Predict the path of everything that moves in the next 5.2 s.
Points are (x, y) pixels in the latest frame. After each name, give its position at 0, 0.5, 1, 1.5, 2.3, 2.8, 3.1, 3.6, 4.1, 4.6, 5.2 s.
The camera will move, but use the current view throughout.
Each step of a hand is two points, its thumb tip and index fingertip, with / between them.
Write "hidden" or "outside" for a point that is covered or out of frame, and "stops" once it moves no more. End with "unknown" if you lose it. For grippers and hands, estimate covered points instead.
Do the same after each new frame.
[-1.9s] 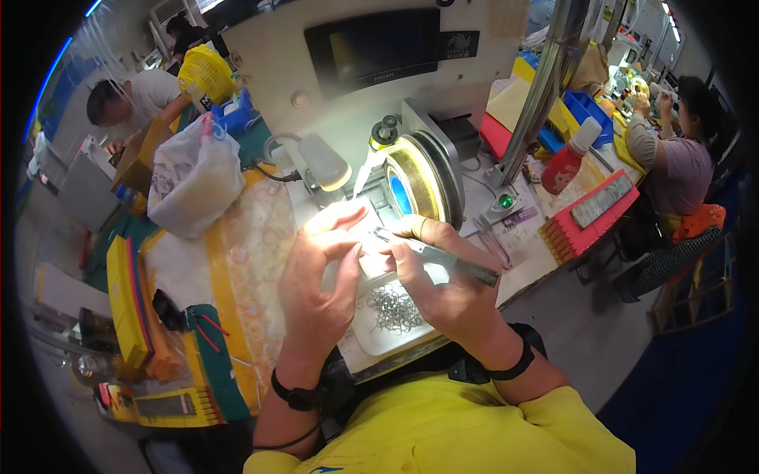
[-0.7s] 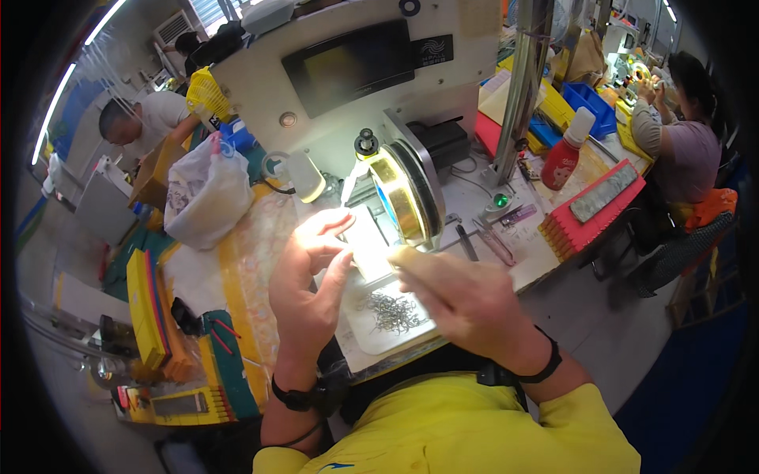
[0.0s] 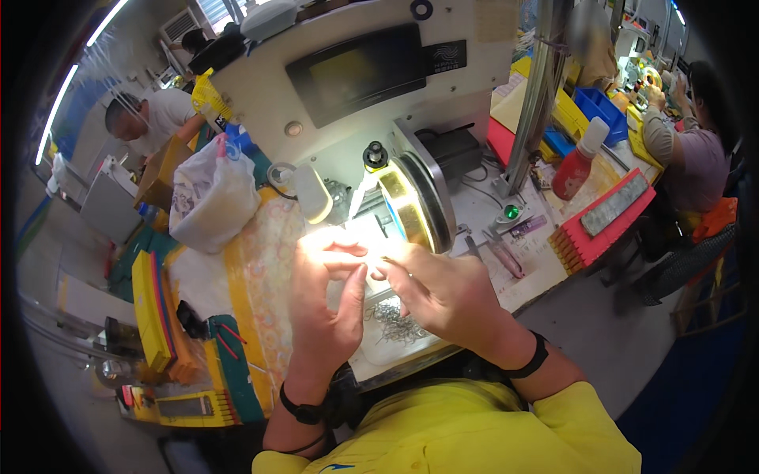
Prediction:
left hand: (364, 273)/(363, 269) (366, 232)/(363, 195) (508, 238)/(543, 187) (538, 254)/(587, 218) (532, 268)/(565, 266) (555, 210)/(600, 188) (553, 187)/(611, 134) (521, 250)/(589, 210) (522, 243)/(590, 183) (535, 297)/(598, 273) (538, 289)/(590, 253)
right hand: (394, 281)/(387, 259) (420, 221)/(409, 201) (628, 216)/(625, 203) (682, 45)/(668, 36) unknown

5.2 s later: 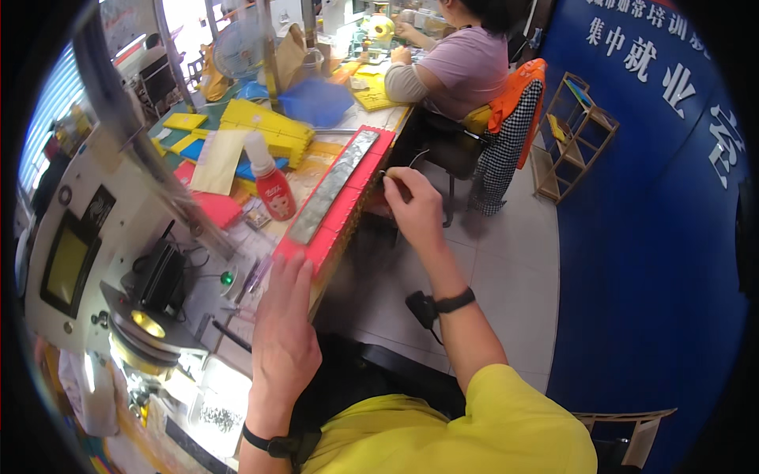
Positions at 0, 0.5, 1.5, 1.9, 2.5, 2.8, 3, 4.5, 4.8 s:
left hand: (294, 323)/(311, 260) (295, 316)/(312, 259) (141, 434)/(141, 422) (155, 432)/(153, 421) (166, 428)/(168, 419) (173, 428)/(175, 418) (184, 428)/(185, 418) (135, 402)/(132, 394) (169, 401)/(166, 394)
right hand: (392, 181)/(393, 175) (384, 173)/(384, 167) (232, 388)/(224, 382) (228, 388)/(222, 381) (225, 386)/(224, 374) (234, 387)/(234, 377) (234, 385)/(234, 378) (146, 377)/(150, 373) (154, 378)/(147, 372)

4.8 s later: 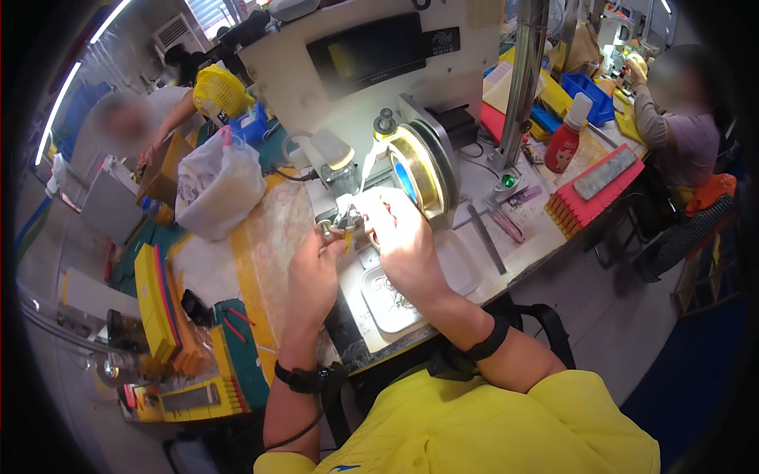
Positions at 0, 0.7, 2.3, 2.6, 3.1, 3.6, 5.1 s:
left hand: (339, 245)/(339, 237) (339, 246)/(335, 242) (415, 279)/(423, 267) (421, 275)/(429, 260) (457, 306)/(461, 301) (400, 230)/(402, 232) (372, 261)/(375, 267)
right hand: (370, 213)/(362, 204) (349, 216)/(358, 210) (557, 127)/(563, 122) (502, 202)/(502, 201) (471, 287)/(467, 270) (459, 168)/(459, 162) (501, 157)/(501, 153)

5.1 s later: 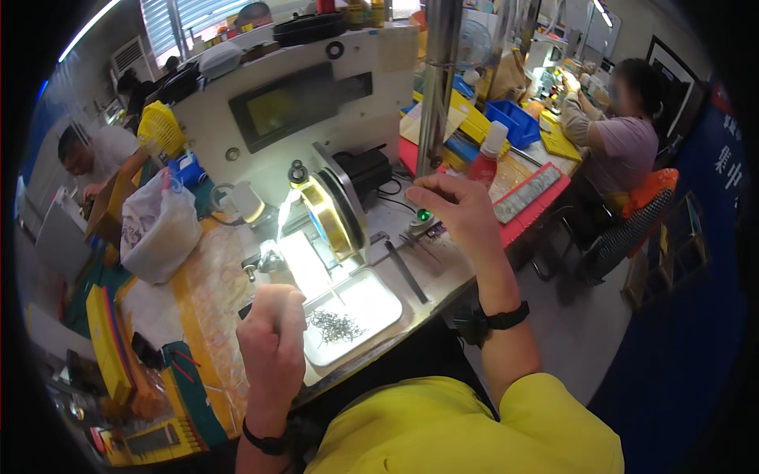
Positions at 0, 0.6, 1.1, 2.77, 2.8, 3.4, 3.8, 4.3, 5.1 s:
left hand: (296, 302)/(300, 307) (294, 310)/(300, 318) (298, 313)/(301, 322) (370, 277)/(403, 280) (373, 277)/(405, 280) (367, 311)/(369, 316) (320, 263)/(309, 234) (324, 240)/(324, 233) (254, 283)/(263, 289)
right hand: (414, 194)/(415, 190) (390, 266)/(387, 258) (402, 255)/(399, 248) (404, 311)/(393, 299) (405, 315)/(393, 302) (391, 311)/(383, 289) (363, 211)/(360, 211) (357, 218)/(353, 222) (392, 207)/(393, 196)

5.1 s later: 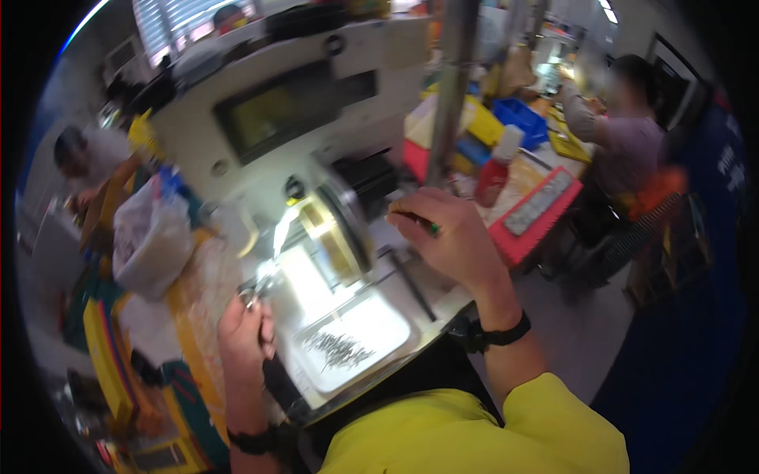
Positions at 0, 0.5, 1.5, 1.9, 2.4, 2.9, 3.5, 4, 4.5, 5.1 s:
left hand: (253, 300)/(264, 306) (244, 299)/(257, 309) (260, 287)/(273, 294) (225, 293)/(233, 284) (275, 258)/(273, 264) (304, 331)/(303, 333) (275, 252)/(275, 243) (286, 300)/(287, 296) stops
right hand: (403, 221)/(405, 209) (465, 166)/(471, 160) (593, 256)/(599, 242) (307, 335)/(304, 325) (338, 316)/(336, 310) (304, 292)/(298, 299) (301, 267)/(299, 269) (344, 312)/(362, 313) (353, 321)/(368, 322) (352, 338)/(376, 342)

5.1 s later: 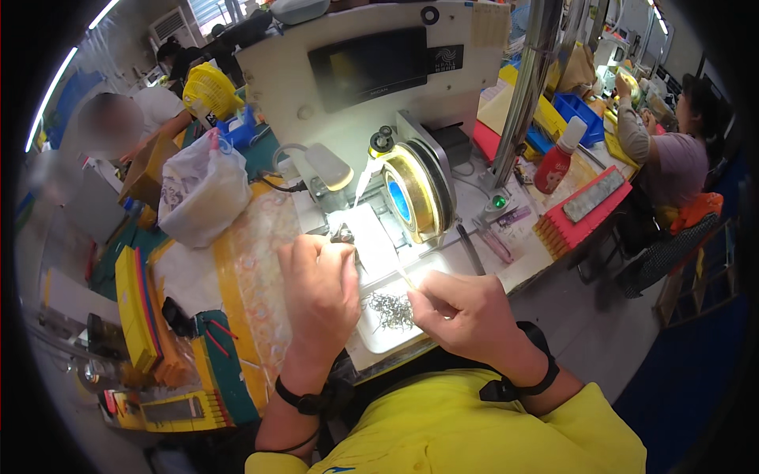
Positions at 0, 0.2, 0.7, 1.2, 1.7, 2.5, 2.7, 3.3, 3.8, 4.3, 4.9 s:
left hand: (347, 260)/(350, 249) (348, 262)/(350, 251) (339, 263)/(343, 254) (342, 262)/(347, 254) (342, 260)/(348, 252) (346, 258)/(349, 252) (330, 253)/(328, 247) (309, 246)/(309, 239) (301, 247)/(305, 236) (307, 247)/(312, 237) (314, 245)/(316, 238)
right hand: (415, 298)/(437, 304) (411, 293)/(431, 298) (486, 229)/(492, 223) (526, 201)/(525, 184) (514, 198)/(510, 185) (568, 223)/(552, 214) (612, 254)/(603, 235) (699, 243)/(706, 232) (707, 269)/(711, 247) (471, 267)/(484, 247) (500, 228)/(494, 230)

